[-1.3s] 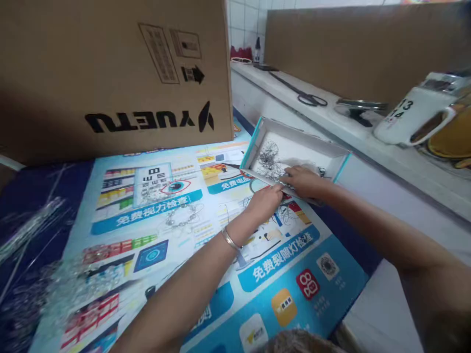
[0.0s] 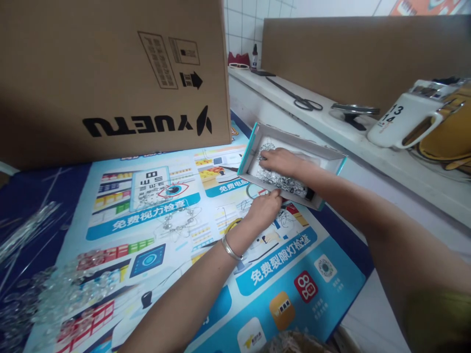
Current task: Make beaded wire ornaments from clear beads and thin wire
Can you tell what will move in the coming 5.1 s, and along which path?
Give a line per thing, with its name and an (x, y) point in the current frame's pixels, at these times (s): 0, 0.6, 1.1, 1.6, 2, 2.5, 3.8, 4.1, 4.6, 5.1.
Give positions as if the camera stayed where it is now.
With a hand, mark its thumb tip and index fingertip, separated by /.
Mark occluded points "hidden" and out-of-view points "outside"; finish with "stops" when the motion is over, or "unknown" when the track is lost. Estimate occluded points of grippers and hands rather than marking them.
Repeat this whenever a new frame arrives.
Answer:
thin silver wire strand: hidden hidden hidden hidden hidden hidden hidden hidden (314, 153) (221, 224)
left hand: (276, 203)/(277, 203) (278, 201)/(277, 202) (275, 203)/(276, 204) (277, 204)/(279, 204) (279, 202)/(280, 202) (278, 202)/(279, 202) (280, 200)/(281, 202) (283, 196)/(284, 198) (280, 188)/(281, 193) (229, 232)/(228, 237)
right hand: (269, 167)/(266, 166) (290, 180)/(271, 165) (292, 163)/(279, 151) (289, 150)/(286, 149) (293, 173)/(296, 171) (303, 174)/(305, 173) (282, 169)/(282, 166) (298, 138)/(296, 137) (325, 123)/(317, 128) (223, 208)/(224, 211)

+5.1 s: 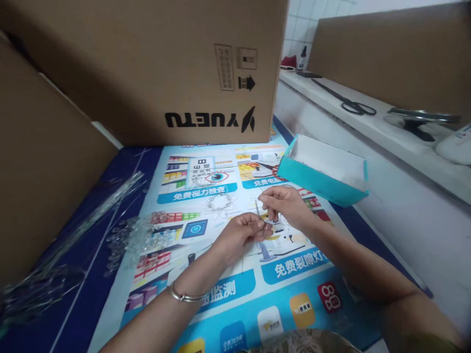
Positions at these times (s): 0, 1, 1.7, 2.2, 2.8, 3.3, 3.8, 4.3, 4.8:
thin silver wire strand: (259, 214) (258, 241) (250, 247) (231, 249) (233, 248) (231, 247) (229, 249) (235, 243) (230, 245)
left hand: (265, 222)/(262, 226) (261, 241)/(259, 241) (256, 249)/(255, 248) (230, 252)/(232, 253) (229, 251)/(231, 254) (231, 254)/(235, 254) (226, 252)/(233, 252) (231, 250)/(238, 247) (227, 254)/(231, 262)
right hand: (263, 199)/(262, 202) (260, 205)/(258, 208) (253, 216)/(251, 216) (232, 243)/(229, 243) (235, 253)/(225, 243) (232, 246)/(226, 252) (231, 249)/(223, 249) (234, 245)/(227, 247) (236, 242)/(231, 241)

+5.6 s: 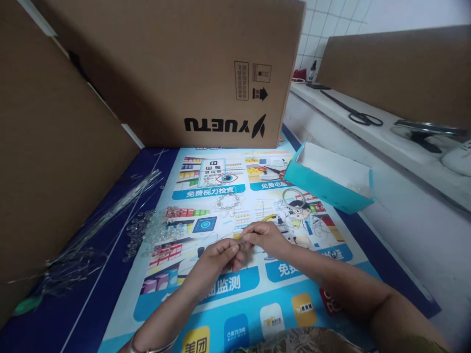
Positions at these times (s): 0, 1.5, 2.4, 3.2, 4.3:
left hand: (239, 246)/(244, 252) (232, 242)/(233, 253) (238, 244)/(240, 254) (237, 244)/(240, 252) (237, 251)/(244, 248)
right hand: (245, 236)/(242, 237) (246, 236)/(241, 236) (245, 238)/(245, 241) (248, 231)/(251, 233) (261, 215)/(262, 217)

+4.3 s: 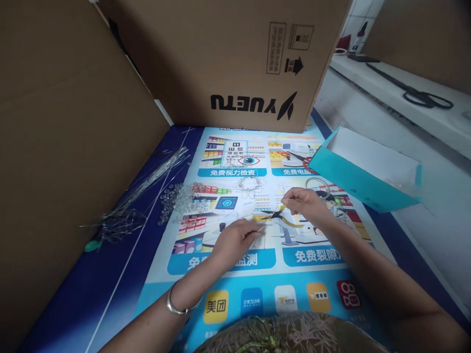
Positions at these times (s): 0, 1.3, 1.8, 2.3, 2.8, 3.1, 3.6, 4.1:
thin silver wire strand: (261, 229) (263, 230) (265, 230) (258, 226) (197, 172) (193, 172) (230, 193) (243, 205)
left hand: (257, 233)/(263, 231) (264, 234)/(268, 235) (263, 238)/(265, 237) (258, 231)/(260, 233) (212, 196)/(213, 193) (206, 194)/(207, 190) (235, 209)/(236, 205) (247, 219)/(246, 214)
right hand: (285, 201)/(285, 203) (271, 220)/(270, 221) (270, 224)/(270, 225) (269, 223)/(266, 222) (264, 232)/(265, 234) (261, 232)/(262, 235) (285, 225)/(284, 224) (321, 208)/(321, 211)

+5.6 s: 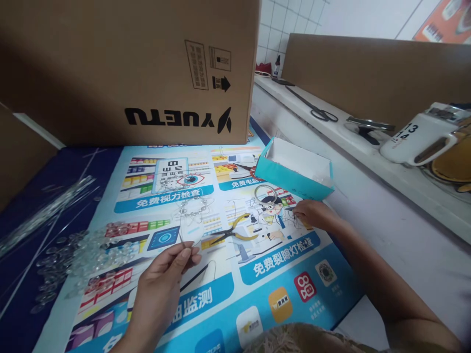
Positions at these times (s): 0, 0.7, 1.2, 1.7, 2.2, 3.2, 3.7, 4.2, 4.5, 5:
thin silver wire strand: (182, 232) (179, 233) (182, 232) (185, 232) (186, 234) (188, 234) (189, 239) (201, 258) (206, 261) (210, 259)
fine silver binding wire: hidden hidden hidden hidden hidden hidden (221, 242) (211, 257) (210, 262) (217, 255)
left hand: (189, 251)/(188, 244) (188, 250)/(187, 244) (190, 251)/(190, 243) (193, 252)/(192, 244) (194, 251)/(194, 243) (194, 252)/(195, 244) (192, 254)/(199, 250) (200, 259)/(205, 261) (207, 264)/(210, 264) (209, 269)/(210, 265)
right hand: (299, 215)/(298, 216) (287, 202)/(288, 204) (303, 205)/(303, 207) (297, 208)/(302, 209) (288, 204)/(291, 206) (298, 197)/(301, 201) (227, 239)/(225, 239) (218, 259)/(224, 260) (217, 261)/(226, 260) (224, 253)/(222, 256)

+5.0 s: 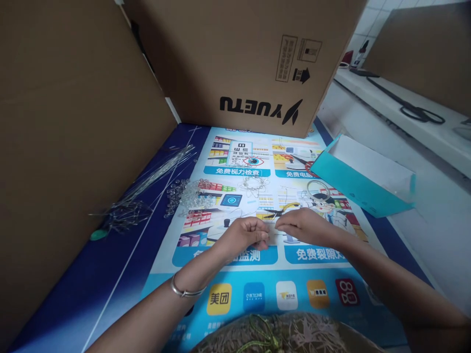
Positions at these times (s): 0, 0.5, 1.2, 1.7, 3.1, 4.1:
thin silver wire strand: (269, 227) (271, 226) (266, 220) (264, 235) (261, 224) (261, 216)
fine silver binding wire: (274, 227) (276, 224) (268, 215) (270, 219) (270, 241) (277, 212)
left hand: (269, 234)/(268, 233) (270, 237)/(269, 236) (268, 228)/(267, 230) (268, 234)/(270, 234) (261, 226)/(264, 230) (259, 217)/(262, 222)
right hand: (281, 227)/(277, 230) (281, 223)/(277, 226) (270, 217)/(262, 214) (269, 215)/(269, 221) (265, 228)/(259, 227) (291, 210)/(286, 208)

